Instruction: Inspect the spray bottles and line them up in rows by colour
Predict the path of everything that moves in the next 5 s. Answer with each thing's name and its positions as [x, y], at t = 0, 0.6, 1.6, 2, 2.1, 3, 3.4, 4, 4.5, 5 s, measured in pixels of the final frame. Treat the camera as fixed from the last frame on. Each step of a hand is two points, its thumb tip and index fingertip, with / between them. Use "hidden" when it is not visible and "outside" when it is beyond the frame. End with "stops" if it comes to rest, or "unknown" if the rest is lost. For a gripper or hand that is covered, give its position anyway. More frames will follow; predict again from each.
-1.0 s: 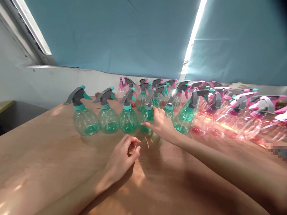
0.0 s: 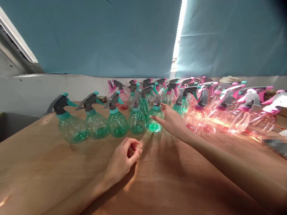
green spray bottle with grey trigger head: [156, 115] [158, 119] [194, 172] [208, 167] [211, 166] [213, 163] [214, 165] [210, 165] [205, 163] [207, 164]
left hand: [139, 148]/[139, 147] [144, 145]/[144, 138] [186, 143]/[187, 131] [188, 143]/[193, 132] [191, 143]/[193, 137] [189, 141]/[193, 131] [193, 143]/[192, 135] [190, 142]/[189, 139] [188, 141]/[190, 133] [188, 142]/[191, 135]
right hand: [153, 116]/[160, 104] [154, 120]/[159, 114] [181, 179]/[177, 149] [190, 168]/[181, 145] [187, 169]/[178, 143] unknown

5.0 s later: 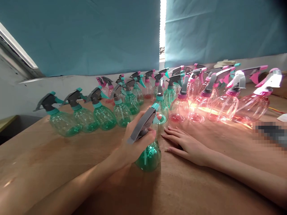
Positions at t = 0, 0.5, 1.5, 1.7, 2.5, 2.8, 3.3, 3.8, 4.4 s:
green spray bottle with grey trigger head: [148, 147] [149, 148] [157, 142] stops
left hand: [153, 130]/[157, 124] [154, 131]/[156, 128] [165, 128]/[168, 114] [164, 130]/[167, 115] [165, 131]/[168, 123] [163, 131]/[168, 128] [162, 132]/[167, 126] [165, 133]/[172, 117] [163, 132]/[168, 123]

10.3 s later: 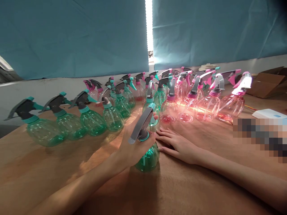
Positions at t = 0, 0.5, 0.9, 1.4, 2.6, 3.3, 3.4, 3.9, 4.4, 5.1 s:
green spray bottle with grey trigger head: [145, 147] [145, 147] [145, 147] [139, 147] [130, 116] [131, 111] stops
green spray bottle with grey trigger head: [150, 103] [150, 103] [150, 103] [150, 103] [150, 103] [150, 103] [150, 103] [150, 109] [152, 114] [152, 141]
right hand: [159, 150]/[153, 136] [160, 151]/[152, 137] [166, 151]/[151, 136] [136, 166]/[138, 140] [129, 120]/[134, 108] [146, 114]/[148, 107] [151, 111]/[154, 105] [146, 111]/[153, 96] [148, 116]/[153, 108] [147, 151]/[153, 129]

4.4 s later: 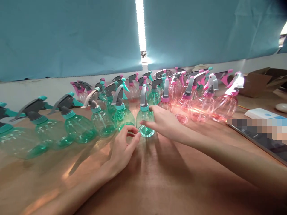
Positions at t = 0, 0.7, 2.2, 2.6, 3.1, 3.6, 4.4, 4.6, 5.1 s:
green spray bottle with grey trigger head: [145, 118] [145, 149] [134, 157] [135, 156] [134, 156] [133, 160] [133, 157] stops
left hand: [139, 133]/[137, 133] [153, 129]/[146, 115] [142, 139]/[148, 123] [141, 141]/[147, 124] [141, 141]/[148, 124] [137, 141]/[141, 138] [141, 139]/[147, 127] [141, 139]/[149, 126] [140, 139]/[146, 125]
right hand: [141, 121]/[147, 111] [140, 162]/[146, 136] [155, 186]/[144, 150] [156, 172]/[144, 151] [155, 161]/[144, 152] [155, 161]/[144, 152] [154, 162]/[144, 153] [154, 161]/[144, 153] [155, 156]/[147, 147]

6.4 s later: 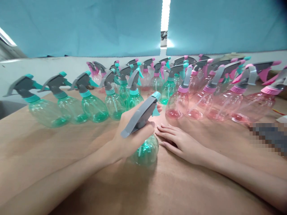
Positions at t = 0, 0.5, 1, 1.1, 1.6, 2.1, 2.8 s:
left hand: [153, 125]/[160, 115] [152, 126]/[158, 122] [150, 125]/[156, 121] [152, 126]/[159, 119] [153, 126]/[161, 114] stops

